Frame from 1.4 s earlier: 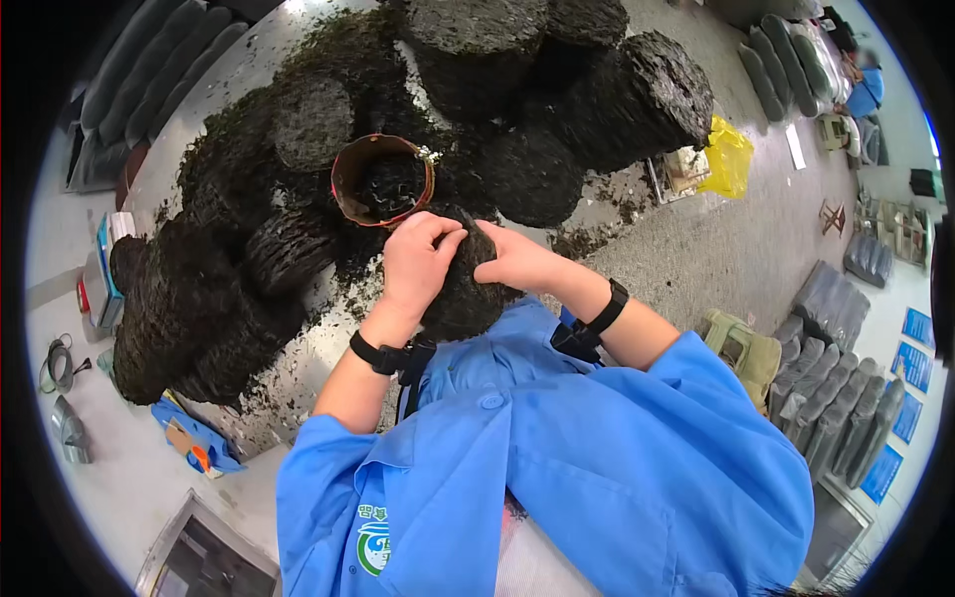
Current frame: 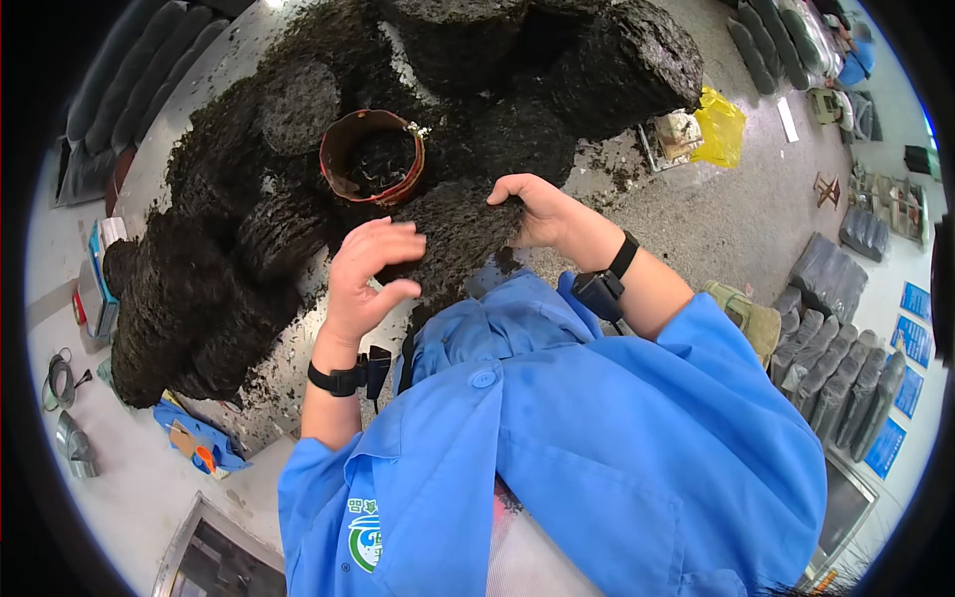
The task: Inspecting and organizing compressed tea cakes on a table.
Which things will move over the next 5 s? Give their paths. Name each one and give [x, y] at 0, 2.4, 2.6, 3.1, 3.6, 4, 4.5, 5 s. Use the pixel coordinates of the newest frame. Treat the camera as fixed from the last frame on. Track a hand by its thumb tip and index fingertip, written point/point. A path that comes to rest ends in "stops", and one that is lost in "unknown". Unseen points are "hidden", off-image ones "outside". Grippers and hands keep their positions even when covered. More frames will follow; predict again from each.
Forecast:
dark round pressed cake: [452, 239] [521, 145] [521, 145] [521, 145] hidden hidden hidden hidden
dark round pressed cake: hidden [450, 228] [444, 229] [449, 233] [520, 145] stops
left hand: [436, 294]/[424, 247] [427, 255]/[394, 239] [416, 252]/[395, 252] [408, 259]/[387, 250] [472, 178]/[468, 169] [467, 170]/[460, 167] [353, 137]/[351, 136] [406, 288]/[389, 284]
right hand: [492, 195]/[473, 199] [488, 247]/[498, 221] [484, 241]/[496, 210] [478, 231]/[490, 219] [536, 205]/[526, 169] [539, 207]/[525, 172] [512, 240]/[509, 223] [469, 248]/[473, 248]

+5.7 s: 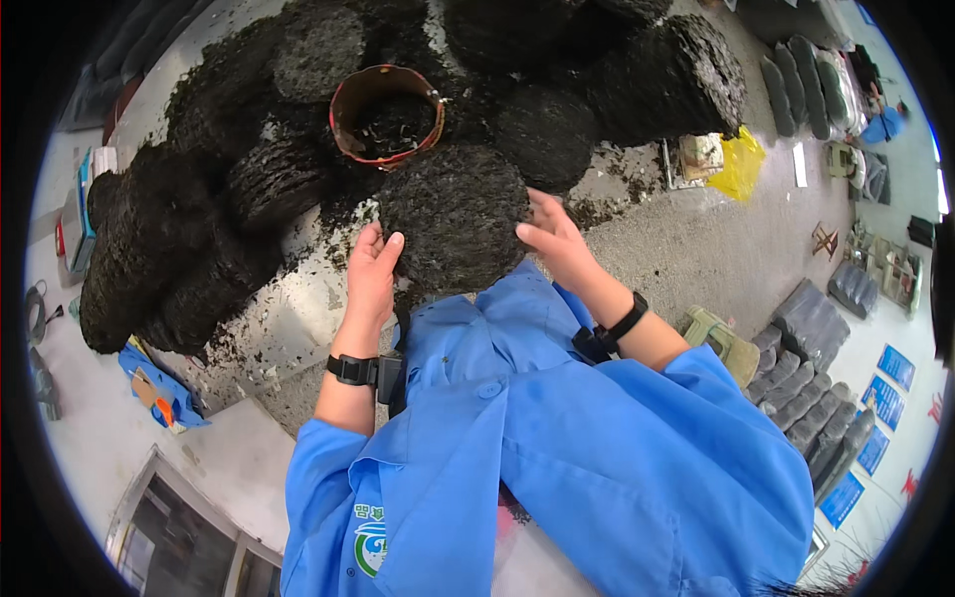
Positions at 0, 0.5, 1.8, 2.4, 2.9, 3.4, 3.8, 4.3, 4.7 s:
dark round pressed cake: [454, 218] [548, 122] stops
dark round pressed cake: hidden [444, 217] [378, 161] [380, 150] [372, 119] [453, 96] [497, 109] [418, 165] [470, 228]
left hand: [394, 232]/[394, 216] [414, 228]/[391, 216] [357, 216]/[343, 187] [409, 206]/[412, 199] [402, 183]/[407, 171] [334, 81]/[329, 81] [413, 179]/[404, 180] [362, 166]/[364, 152] [445, 212]/[444, 181]
right hand: [523, 230]/[525, 194] [518, 216]/[519, 210] [422, 157]/[414, 157] [422, 164]/[420, 173] [409, 142]/[406, 146] [497, 116]/[486, 109] [549, 134]/[550, 135] [507, 196]/[496, 135] [512, 185]/[478, 172]

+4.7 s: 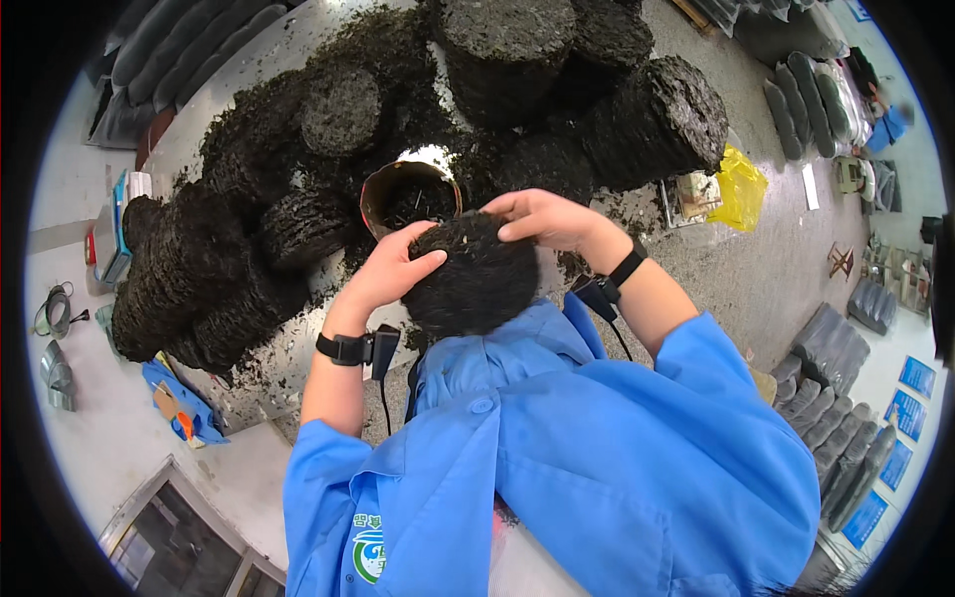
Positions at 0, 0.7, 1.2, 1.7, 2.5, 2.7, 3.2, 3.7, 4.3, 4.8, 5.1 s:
dark round pressed cake: [470, 273] [412, 250] [445, 256] [449, 262] [452, 262] [447, 264] [443, 260] [462, 245] [535, 186] stops
short stack of dark round cakes: [306, 227] [306, 227] [306, 227] [306, 227] [306, 227] [306, 227] [306, 227] [306, 227] [306, 227] [337, 278] [348, 291]
left hand: [448, 259]/[449, 232] [425, 232]/[422, 228] [395, 182]/[390, 179] [450, 225]/[443, 215] [448, 214]/[444, 209] [452, 225]/[449, 218] [402, 190]/[399, 188] [403, 230]/[411, 225] [314, 242]/[272, 188] [342, 307]/[310, 258] [361, 327]/[321, 285]
right hand: [505, 234]/[477, 224] [450, 246]/[446, 214] [479, 236]/[469, 216] [466, 237]/[458, 222] [475, 232]/[467, 226] [461, 239]/[458, 239] [472, 226]/[467, 213] [505, 214]/[497, 201] [527, 244]/[514, 212] [356, 277]/[352, 264] [369, 302]/[368, 289]

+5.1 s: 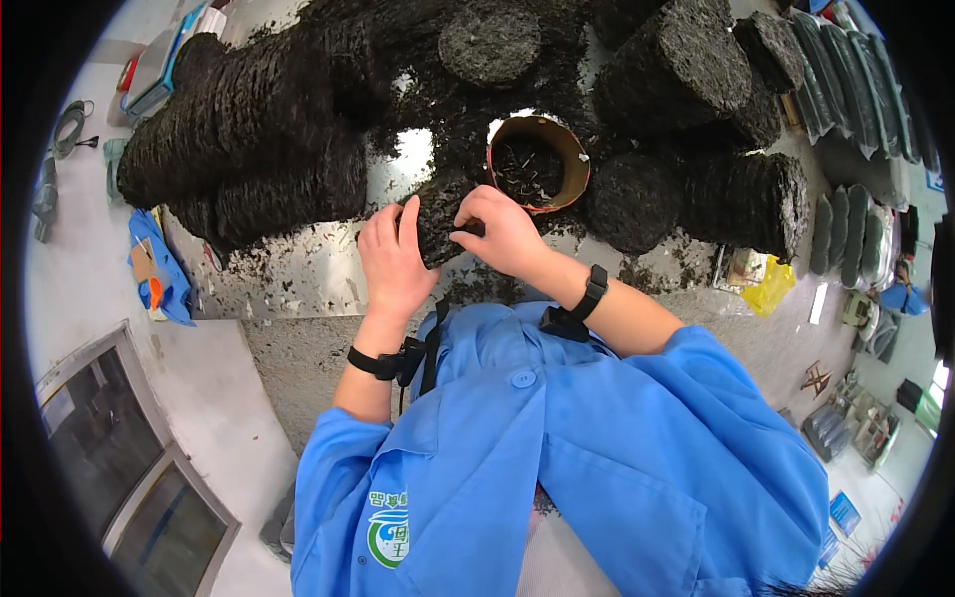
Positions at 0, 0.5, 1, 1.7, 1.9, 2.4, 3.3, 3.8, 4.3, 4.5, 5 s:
red cardboard tub: [537, 163] [537, 163] [534, 162] [583, 165] stops
short stack of dark round cakes: [437, 218] [391, 214] [444, 217] stops
dark round pressed cake: hidden [393, 208] [433, 211] [479, 207] [526, 199] [638, 211] [640, 200] stops
dark round pressed cake: hidden hidden hidden hidden [439, 211] [439, 211] [440, 217] [428, 196] [551, 204] [561, 249] [540, 250]
left hand: [430, 261]/[416, 200] [435, 253]/[427, 218] [462, 264]/[436, 221] [390, 223]/[413, 212] [452, 237]/[426, 206] [467, 239]/[449, 210] [435, 273]/[427, 225] [371, 232]/[377, 219] [471, 211]/[458, 187] [568, 204]/[579, 191] [556, 147]/[555, 141]
right hand: [458, 238]/[464, 225] [455, 238]/[459, 228] [551, 217]/[542, 195] [536, 217]/[526, 194] [579, 224]/[572, 196] [678, 248]/[676, 225] [626, 236]/[626, 226] [512, 242]/[510, 216] [584, 245]/[583, 206] [571, 261]/[575, 208] [569, 259]/[561, 208]

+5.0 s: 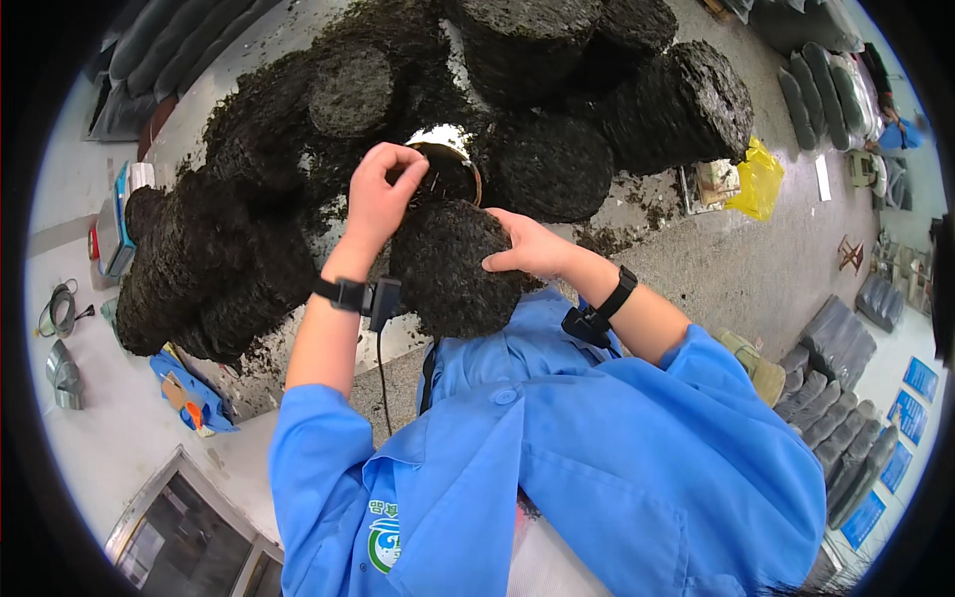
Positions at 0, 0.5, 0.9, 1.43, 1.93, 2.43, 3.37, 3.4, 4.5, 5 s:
dark round pressed cake: [457, 269] [466, 273] [457, 265] [547, 188] [545, 180] [545, 180] hidden hidden hidden hidden
dark round pressed cake: [356, 272] [356, 272] [356, 272] [356, 272] [370, 270] [388, 258] [554, 173] stops
dark round pressed cake: hidden hidden hidden hidden hidden hidden [388, 261] [387, 262] [409, 239] [470, 218]
left hand: [421, 170]/[418, 165] [475, 232]/[471, 227] [382, 164]/[380, 169] [356, 271]/[342, 262] [392, 308]/[364, 266] [343, 283]/[363, 261] [412, 308]/[369, 271] [410, 308]/[366, 271] [344, 293]/[371, 268] [362, 255]/[369, 242]
right hand: [485, 266]/[465, 218] [480, 266]/[476, 235] [485, 255]/[471, 229] [580, 222]/[581, 190] [500, 273]/[489, 250] [459, 254]/[448, 224] [591, 235]/[581, 205] [585, 241]/[574, 211] [456, 247]/[440, 221] [522, 231]/[511, 206]

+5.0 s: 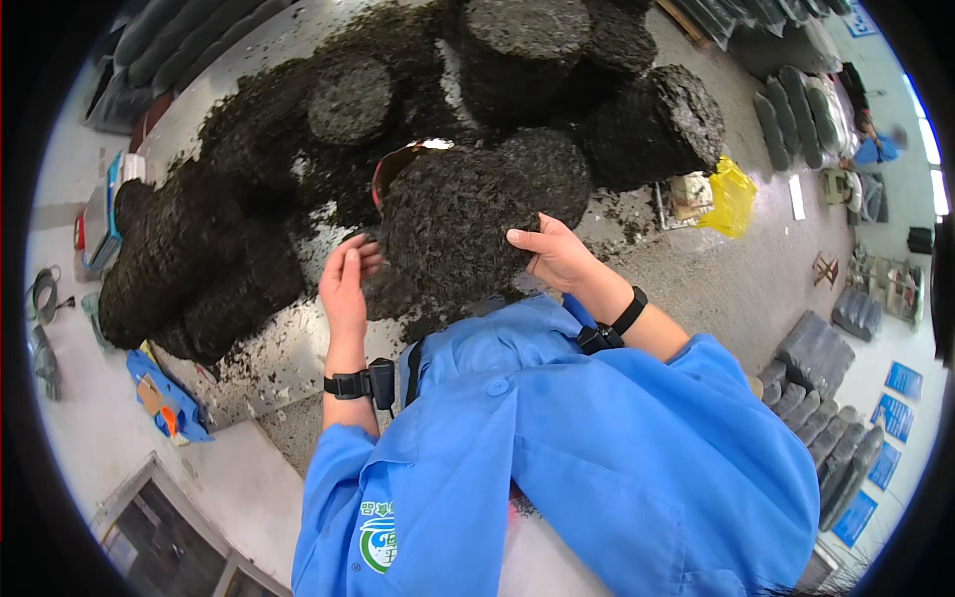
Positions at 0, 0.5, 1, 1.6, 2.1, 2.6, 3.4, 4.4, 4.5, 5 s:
dark round pressed cake: [458, 225] [540, 178] [540, 178] [540, 178] [540, 178] [540, 178] [540, 178] [540, 178] [540, 178] hidden
dark round pressed cake: hidden [379, 269] [357, 252] [438, 253] [417, 244] [437, 249] [429, 262] [435, 256] [439, 250] [535, 192]
left hand: [354, 256]/[361, 244] [401, 314]/[375, 269] [301, 299]/[318, 276] [405, 239]/[398, 231] [401, 220]/[396, 226] [386, 182]/[382, 181] [397, 178]/[399, 175] [364, 206]/[368, 202] [370, 233]/[373, 226] [380, 276]/[353, 262]
right hand: [510, 234]/[499, 213] [549, 241]/[545, 206] [424, 267]/[418, 236] [468, 250]/[454, 227] [444, 254]/[432, 222] [467, 244]/[452, 222] [454, 248]/[437, 230] [472, 225]/[456, 213] [478, 222]/[463, 207] [584, 200]/[574, 191]

